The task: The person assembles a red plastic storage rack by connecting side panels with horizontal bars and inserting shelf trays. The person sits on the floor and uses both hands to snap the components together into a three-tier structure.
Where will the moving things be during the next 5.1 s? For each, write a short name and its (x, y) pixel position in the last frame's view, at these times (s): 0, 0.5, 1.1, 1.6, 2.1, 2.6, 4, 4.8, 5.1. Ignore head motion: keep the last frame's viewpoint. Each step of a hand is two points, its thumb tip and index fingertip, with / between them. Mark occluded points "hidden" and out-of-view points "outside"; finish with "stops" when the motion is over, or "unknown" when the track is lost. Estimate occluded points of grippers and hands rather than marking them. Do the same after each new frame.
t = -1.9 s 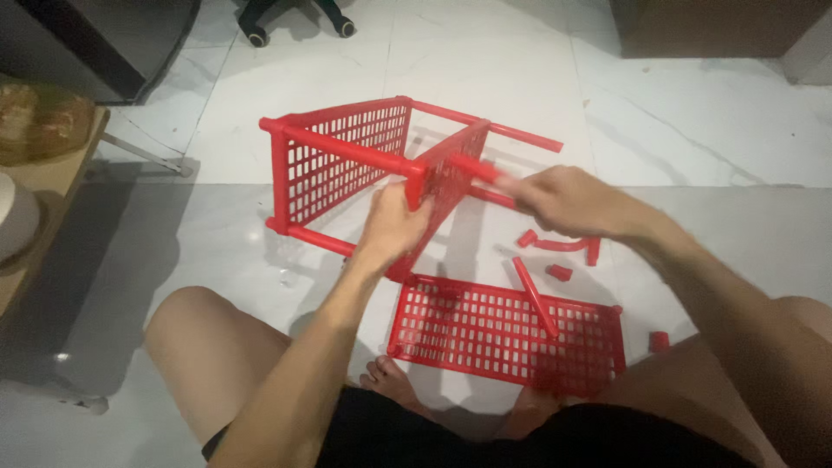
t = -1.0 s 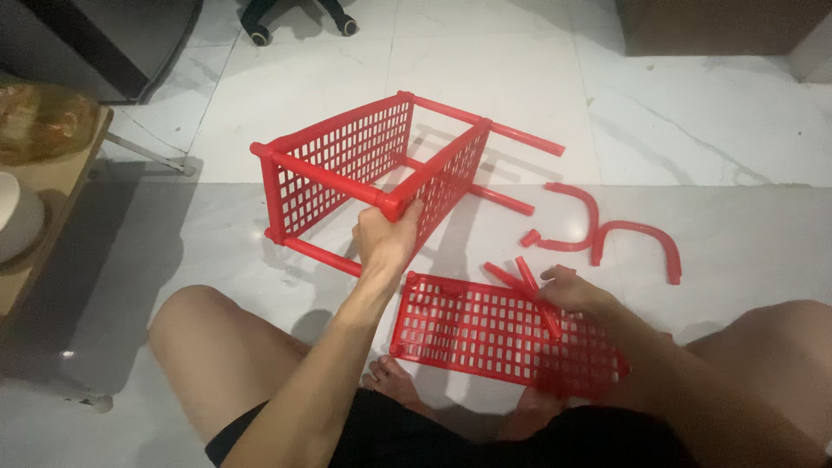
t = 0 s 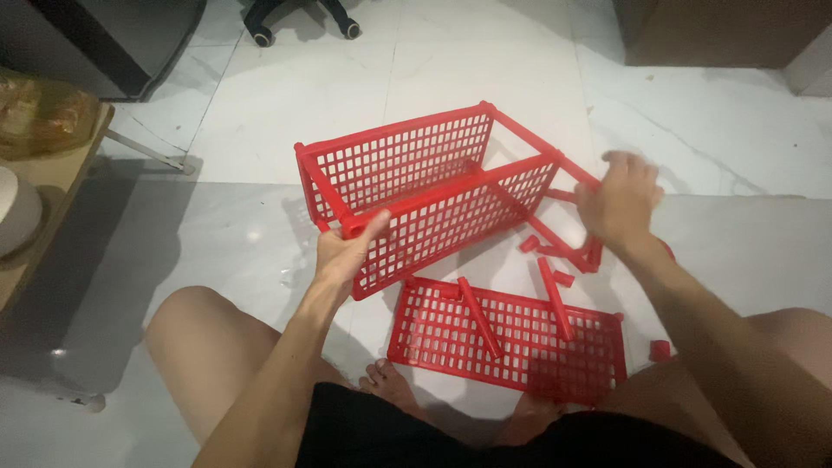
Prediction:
red lattice shelf tray: (455, 221) (448, 221) (443, 232) (397, 237) (409, 201) (419, 196) (428, 189) (434, 191) (444, 197)
red lattice shelf tray with feet: (397, 159) (404, 155) (415, 169) (407, 170) (462, 143) (495, 139) (532, 150) (537, 151) (544, 147)
red plastic tube: (585, 178) (587, 195) (586, 199) (541, 230) (510, 242) (451, 249) (407, 246) (400, 251) (394, 273)
red plastic tube: (553, 238) (554, 259) (575, 272) (532, 298) (495, 313) (465, 306) (439, 310) (440, 311) (452, 306)
red plastic tube: (523, 131) (527, 137) (531, 146) (516, 159) (543, 159) (537, 169) (544, 178) (549, 180) (560, 174)
left hand: (383, 217)/(380, 222) (357, 206)/(356, 217) (355, 218)/(311, 215) (491, 213)/(489, 215) (520, 216)/(508, 206) (463, 244)/(464, 223) (466, 229)/(452, 214) (447, 232)/(440, 218) (421, 261)/(423, 238)
right hand: (585, 188)/(608, 158) (588, 205)/(601, 214) (580, 193)/(569, 212) (531, 218)/(519, 233) (512, 233)/(495, 239) (539, 186)/(527, 197) (523, 172)/(505, 185) (527, 176)/(509, 186) (544, 173)/(529, 181)

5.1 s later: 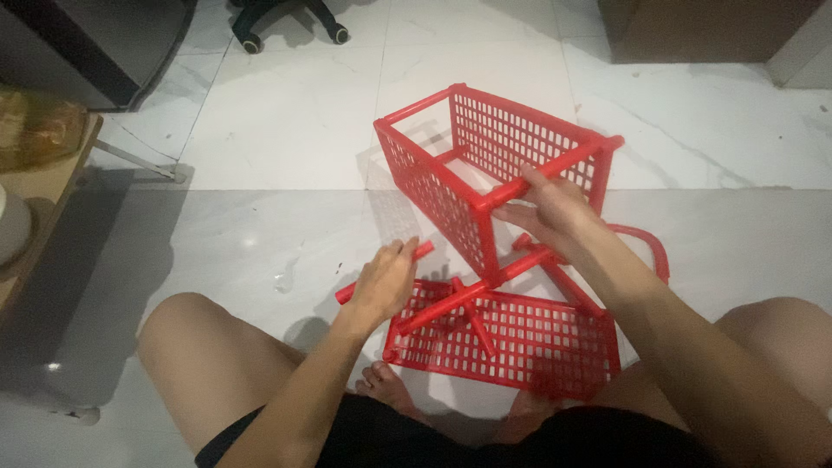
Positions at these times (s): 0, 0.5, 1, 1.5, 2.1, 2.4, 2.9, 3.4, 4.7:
red lattice shelf tray: (433, 198) (435, 197) (428, 183) (420, 156) (429, 151) (429, 153) (429, 155) (433, 155) (424, 147)
red lattice shelf tray with feet: (529, 146) (529, 146) (536, 136) (517, 108) (553, 122) (553, 124) (551, 125) (553, 126) (545, 130)
red plastic tube: (385, 272) (423, 278) (484, 290) stops
red plastic tube: (445, 306) (447, 301) (434, 277) (410, 246) (394, 240) (394, 241) (390, 242) (390, 243) hidden
red plastic tube: (546, 172) (551, 167) (535, 112) (498, 62) (514, 61) (514, 63) (512, 65) (518, 65) (505, 65)
left hand: (412, 262)/(413, 239) (465, 276)/(458, 278) (480, 266)/(478, 255) (463, 230)/(455, 220) (461, 226)/(453, 215) (464, 227)/(457, 214) (463, 227)/(455, 215) (461, 229)/(453, 217) (467, 230)/(416, 162)
right hand: (531, 171)/(516, 179) (539, 161)/(519, 172) (516, 157)/(504, 164) (479, 209)/(482, 201) (468, 209)/(481, 218) (463, 209)/(474, 213) (463, 209)/(470, 213) (468, 212)/(478, 217) (465, 227)/(468, 200)

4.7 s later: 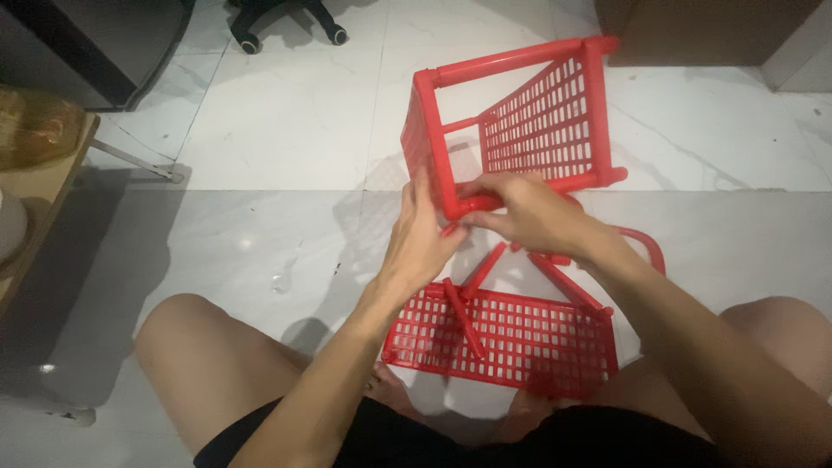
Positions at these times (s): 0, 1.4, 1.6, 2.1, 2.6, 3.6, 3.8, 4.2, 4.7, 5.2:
red lattice shelf tray: (425, 143) (424, 132) (415, 132) (376, 145) (365, 180) (394, 208) (396, 210) (406, 210) (416, 192) (441, 185)
red lattice shelf tray with feet: (546, 126) (592, 134) (602, 140) (574, 214) (541, 221) stops
red plastic tube: (507, 61) (510, 54) (497, 52) (399, 32) (322, 70) (330, 126) (330, 132) (413, 161) (467, 214) (508, 228)
left hand: (467, 226)/(417, 158) (439, 198)/(429, 155) (423, 199)/(417, 164) (407, 184)/(385, 168) (403, 189)/(369, 192) (376, 198)/(399, 207) (347, 200)/(379, 212) (370, 217)/(367, 207) (395, 233)/(391, 215) (431, 219)/(422, 196)
right hand: (466, 223)/(469, 196) (456, 217)/(471, 199) (473, 204)/(487, 182) (511, 204)/(514, 200) (514, 225)/(517, 219) (514, 217)/(503, 213) (515, 214)/(504, 211) (506, 191)/(511, 173) (474, 231)/(480, 205) (454, 228)/(457, 197)

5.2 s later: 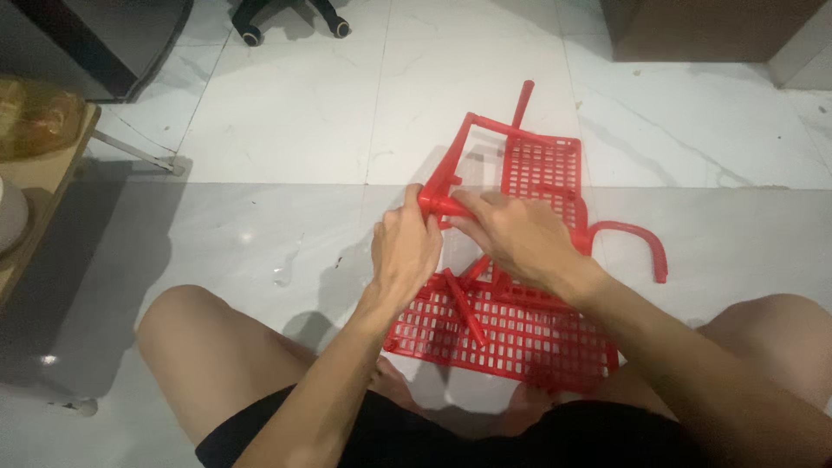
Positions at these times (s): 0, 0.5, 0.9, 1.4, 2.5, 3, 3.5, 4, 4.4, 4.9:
red lattice shelf tray: (442, 179) (442, 180) (433, 188) (438, 186) (441, 193) (445, 198) (442, 193) (446, 185) (421, 152) (404, 174)
red plastic tube: (510, 224) (516, 232) (530, 232) (517, 219) (521, 219) (518, 223) (519, 219) (511, 165) (480, 55) (359, 62)
left hand: (432, 214)/(423, 190) (425, 207)/(424, 186) (414, 204)/(412, 184) (427, 205)/(423, 186) (440, 212)/(431, 193) (443, 228)/(439, 197) (439, 240)/(433, 229) (427, 236)/(428, 227) (401, 173)/(398, 174) (424, 165)/(390, 165)
right hand: (455, 223)/(459, 191) (465, 208)/(463, 214) (480, 197)/(478, 206) (463, 212)/(468, 192) (461, 221)/(464, 208) (466, 214)/(475, 234) (464, 201)/(468, 212) (485, 179)/(491, 150) (514, 161)/(511, 155) (466, 309)/(454, 296)

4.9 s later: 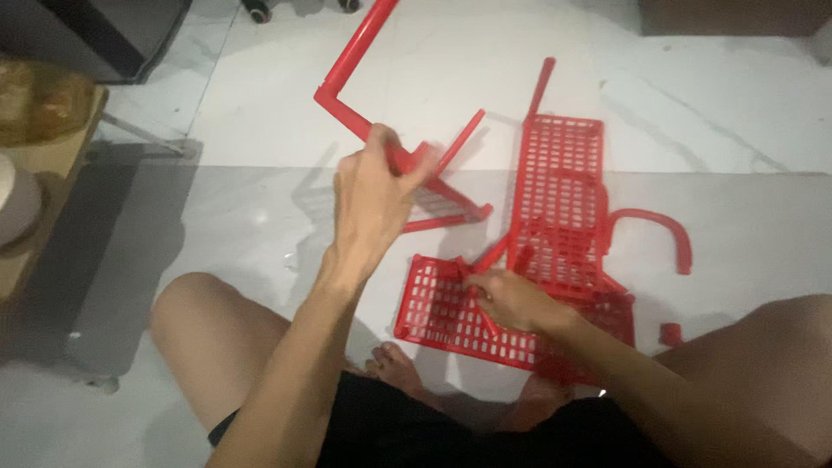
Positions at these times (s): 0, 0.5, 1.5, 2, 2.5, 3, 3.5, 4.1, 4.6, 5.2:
red lattice shelf tray: (410, 162) (395, 161) (404, 167) (422, 168) (434, 172) (438, 170) (417, 167) (391, 165) stops
red plastic tube: (478, 299) (474, 292) (508, 177) (529, 148) (543, 144) (548, 161) (497, 122) (442, 102) (399, 88) (375, 53)
red plastic tube: (489, 257) (489, 257) (489, 257) (489, 257) (489, 257) (489, 257) (489, 257) (489, 257) (489, 257) (496, 234)
red plastic tube: (360, 42) (331, 62) (407, 24) (465, 29) (487, 33) (513, 39) (448, 14) (365, 32) (327, 42) (317, 39)
left hand: (431, 153)/(395, 153) (427, 169)/(410, 169) (429, 175)/(416, 161) (447, 187)/(435, 164) (479, 182)/(452, 171) (488, 204)/(460, 162) (443, 156)/(417, 146) (388, 170)/(358, 139) (373, 169)/(354, 159) (352, 133)/(329, 141)
right hand: (476, 300)/(464, 287) (492, 335)/(471, 315) (462, 181)/(458, 154) (472, 179)/(461, 148) (483, 174)/(473, 145) (480, 180)/(479, 156) (518, 124)/(514, 111) (468, 243)/(461, 240) (460, 276)/(459, 253) (468, 254)/(461, 241)

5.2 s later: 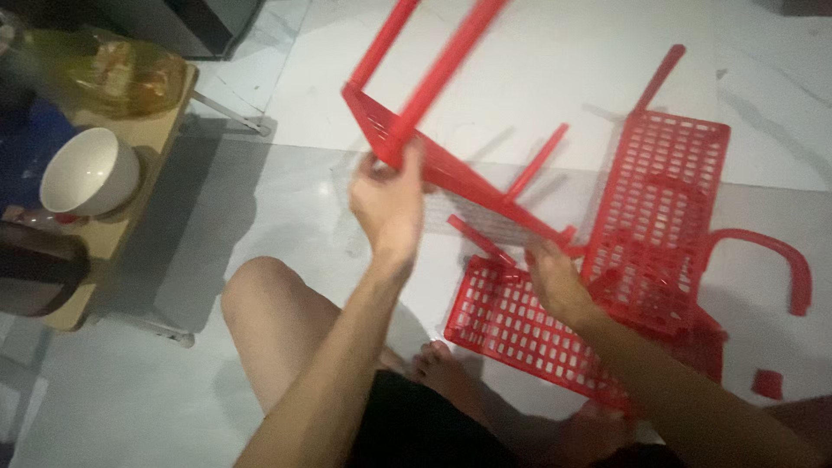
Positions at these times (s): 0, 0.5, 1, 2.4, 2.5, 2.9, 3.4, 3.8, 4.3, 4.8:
red lattice shelf tray: (455, 175) (417, 179) (448, 211) (463, 183) (459, 186) (481, 203) (475, 185) (480, 187) stops
red plastic tube: (449, 62) outside outside (462, 47) (451, 54) (508, 107) (553, 100) (554, 104) (558, 104) (561, 105)
red plastic tube: (569, 252) hidden hidden (542, 239) (536, 245) (545, 265) (621, 249) (620, 278) (610, 275) (606, 261)
red plastic tube: (385, 39) (413, 44) (442, 48) (472, 127) (469, 131) (505, 186) (526, 181) hidden hidden hidden
left hand: (417, 142)/(391, 147) (331, 63)/(331, 91) (387, 71)/(373, 101) (594, 296)/(496, 216) (571, 293)/(492, 218) (511, 257)/(480, 190) (476, 203)/(466, 168) (485, 210)/(472, 167) (483, 214)/(473, 172) (484, 214)/(475, 173)
right hand: (533, 266)/(526, 251) (520, 259)/(533, 240) (510, 337)/(511, 293) (503, 219)/(520, 200) (496, 219)/(513, 200) (518, 184)/(516, 178) (540, 202)/(548, 175) (517, 221)/(523, 189) (509, 219)/(514, 185) (503, 218)/(504, 185)

